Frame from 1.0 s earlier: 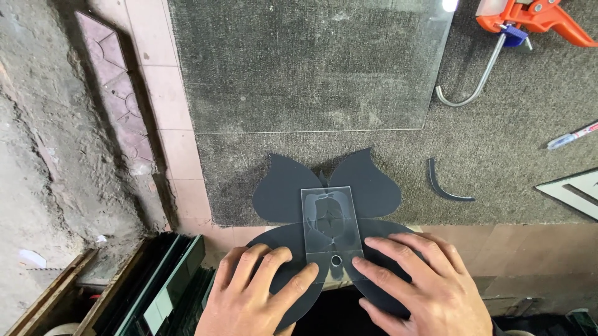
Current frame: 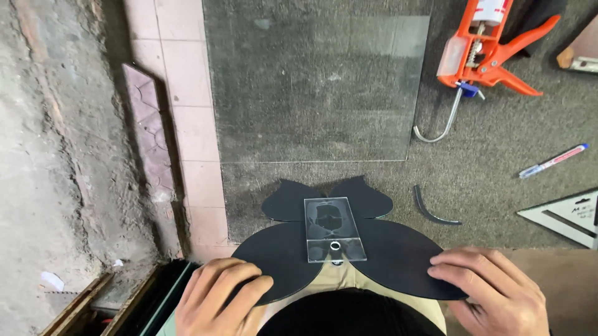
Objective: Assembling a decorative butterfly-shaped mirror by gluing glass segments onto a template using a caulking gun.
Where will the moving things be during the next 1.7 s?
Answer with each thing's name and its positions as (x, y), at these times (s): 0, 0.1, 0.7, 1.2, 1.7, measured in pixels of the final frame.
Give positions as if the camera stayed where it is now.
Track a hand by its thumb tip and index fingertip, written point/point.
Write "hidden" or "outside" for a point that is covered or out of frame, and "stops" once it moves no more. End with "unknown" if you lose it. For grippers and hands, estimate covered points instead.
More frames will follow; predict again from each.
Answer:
butterfly-shaped mirror: (332, 235) (331, 232) (342, 213) (327, 95) (327, 88)
left hand: (242, 281)/(267, 285) (227, 274)/(261, 279) (245, 234)/(229, 224) (244, 34)/(226, 32) (262, 31)/(240, 25)
right hand: (467, 271)/(433, 271) (444, 263)/(432, 266) (471, 215)/(486, 209) (443, 23)/(442, 31) (409, 17)/(410, 30)

